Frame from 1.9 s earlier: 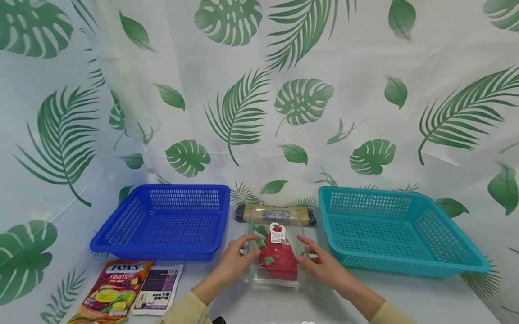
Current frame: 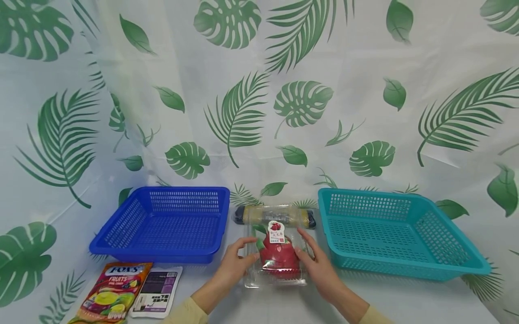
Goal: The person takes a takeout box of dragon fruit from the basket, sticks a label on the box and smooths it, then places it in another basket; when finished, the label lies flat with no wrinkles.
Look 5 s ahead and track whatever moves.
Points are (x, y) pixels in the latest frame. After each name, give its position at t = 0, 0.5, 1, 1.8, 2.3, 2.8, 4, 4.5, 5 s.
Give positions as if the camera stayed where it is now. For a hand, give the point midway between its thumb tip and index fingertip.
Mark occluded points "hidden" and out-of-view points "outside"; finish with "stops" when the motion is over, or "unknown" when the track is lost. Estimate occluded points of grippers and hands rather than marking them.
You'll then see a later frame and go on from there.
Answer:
clear plastic box of dragon fruit with label: (275, 251) (282, 232) (290, 225) (313, 213) (337, 199) (343, 194) (388, 225) (377, 227) (377, 231)
left hand: (267, 246) (271, 233) (278, 227) (273, 224) (301, 248) (338, 232) (343, 234) stops
right hand: (305, 235) (312, 223) (322, 216) (350, 204) (372, 193) (380, 189) (421, 213) (410, 218) (407, 227)

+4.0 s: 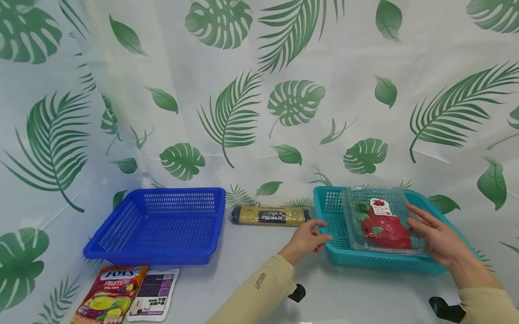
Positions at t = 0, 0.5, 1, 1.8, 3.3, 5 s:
clear plastic box of dragon fruit with label: (382, 221) (372, 223) (372, 227) stops
right hand: (414, 209) (403, 214) (401, 222) stops

